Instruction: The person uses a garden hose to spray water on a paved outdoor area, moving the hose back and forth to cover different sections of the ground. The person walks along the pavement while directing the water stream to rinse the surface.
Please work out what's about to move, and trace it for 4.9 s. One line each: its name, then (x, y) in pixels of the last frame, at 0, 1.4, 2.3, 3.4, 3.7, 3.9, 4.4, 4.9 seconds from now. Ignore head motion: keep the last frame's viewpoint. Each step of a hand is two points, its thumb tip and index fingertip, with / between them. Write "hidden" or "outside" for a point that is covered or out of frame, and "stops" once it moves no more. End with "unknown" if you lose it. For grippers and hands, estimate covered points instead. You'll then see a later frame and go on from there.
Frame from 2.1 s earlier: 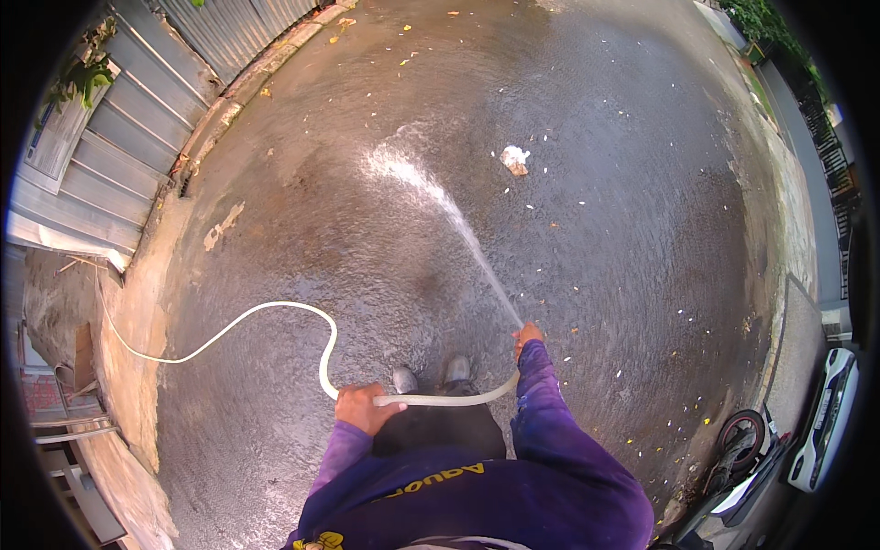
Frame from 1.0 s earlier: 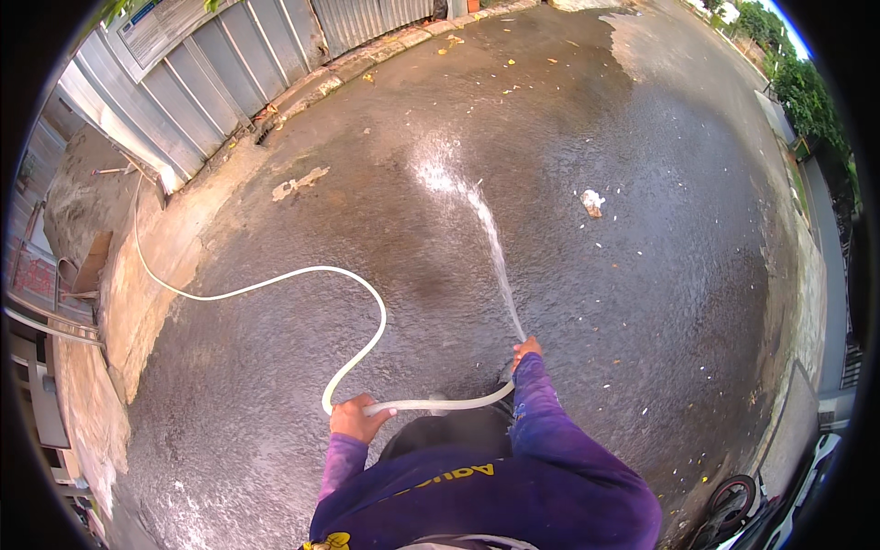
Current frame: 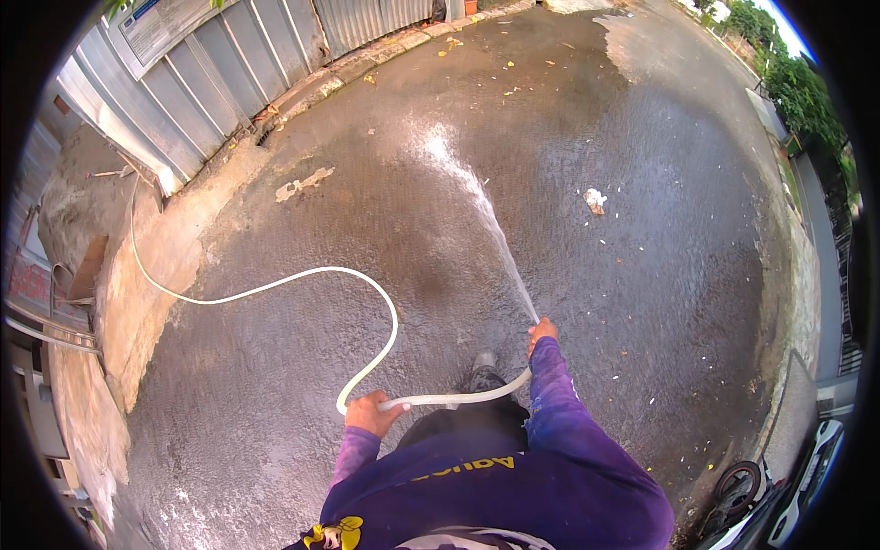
white garden hose: (433, 399) (355, 285) (305, 251) (268, 202) (260, 199) (244, 199) (219, 206) (224, 200)
left hand: (407, 408)/(384, 406) (329, 270)/(312, 276) (275, 222)/(261, 229) (239, 169)/(229, 183) (225, 169)/(215, 181) (212, 174)/(201, 184) (191, 182)/(184, 192) (198, 172)/(191, 181)
right hand: (543, 317)/(532, 330) (438, 221)/(441, 236) (394, 212)/(397, 219) (344, 173)/(348, 180) (329, 184)/(334, 190) (312, 184)/(317, 188) (290, 187)/(293, 194) (289, 185)/(294, 189)

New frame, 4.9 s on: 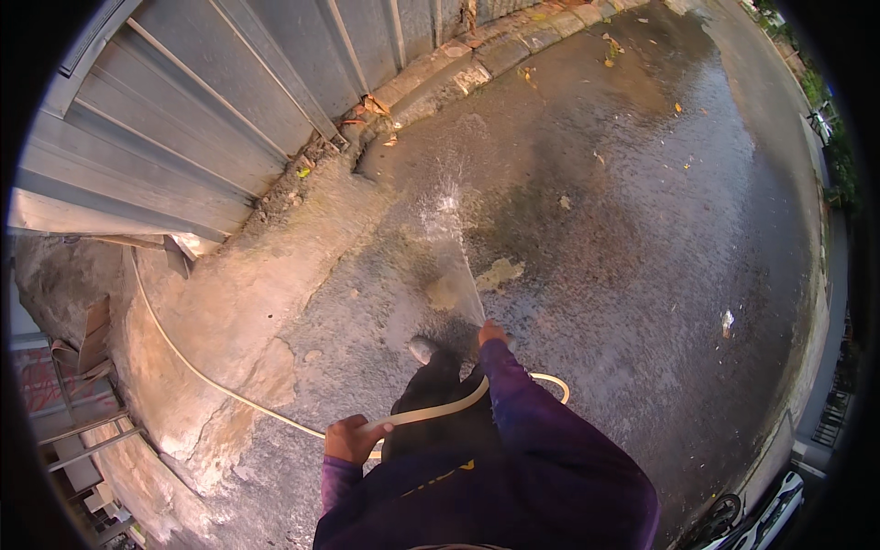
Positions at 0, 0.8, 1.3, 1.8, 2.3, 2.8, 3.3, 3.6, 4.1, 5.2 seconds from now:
white garden hose: (422, 414) (484, 405) (487, 393) (496, 393) (486, 415) (473, 417) (465, 415) (465, 407) (463, 397) (538, 348)
left hand: (389, 427)/(367, 432) (482, 422)/(452, 425) (498, 417)/(466, 418) (504, 415)/(473, 420) (479, 436)/(448, 437) (458, 446)/(429, 446) (440, 443)/(414, 441) (441, 433)/(414, 431) (431, 424)/(407, 420) (533, 359)/(501, 358)
right hand: (484, 325)/(486, 324) (553, 325)/(551, 329) (558, 309)/(555, 313) (569, 308)/(561, 319) (539, 311)/(529, 321) (523, 303)/(518, 313) (542, 304)/(534, 312) (565, 311)/(550, 319) (563, 307)/(550, 314) (616, 277)/(603, 280)

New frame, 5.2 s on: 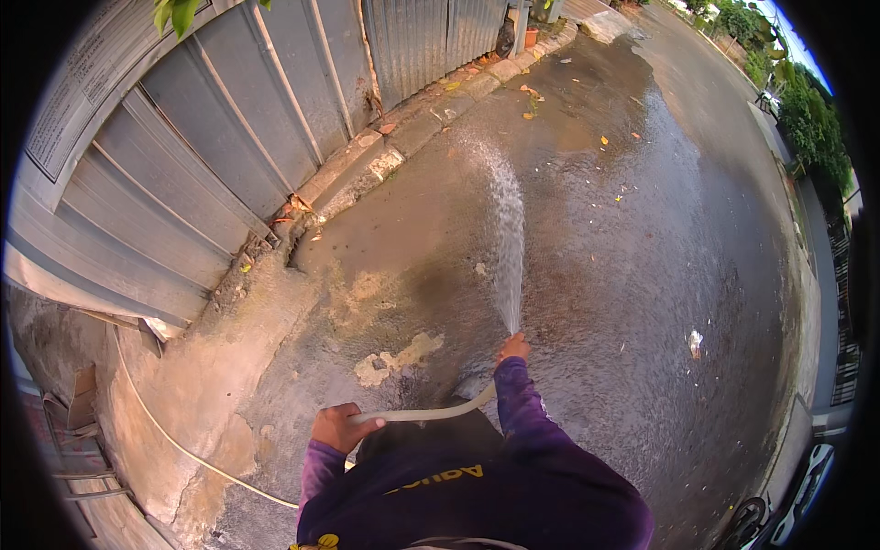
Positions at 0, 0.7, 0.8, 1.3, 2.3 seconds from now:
white garden hose: (419, 414) (466, 389) (470, 383) (497, 326) (501, 300)
left hand: (382, 423)/(359, 421) (450, 376)/(419, 370) (453, 370)/(424, 362) (475, 300)/(447, 297) (478, 264)/(453, 265)
right hand: (521, 334)/(508, 340) (555, 341)/(545, 348) (559, 335)/(550, 342) (588, 289)/(575, 295) (577, 259)/(575, 264)

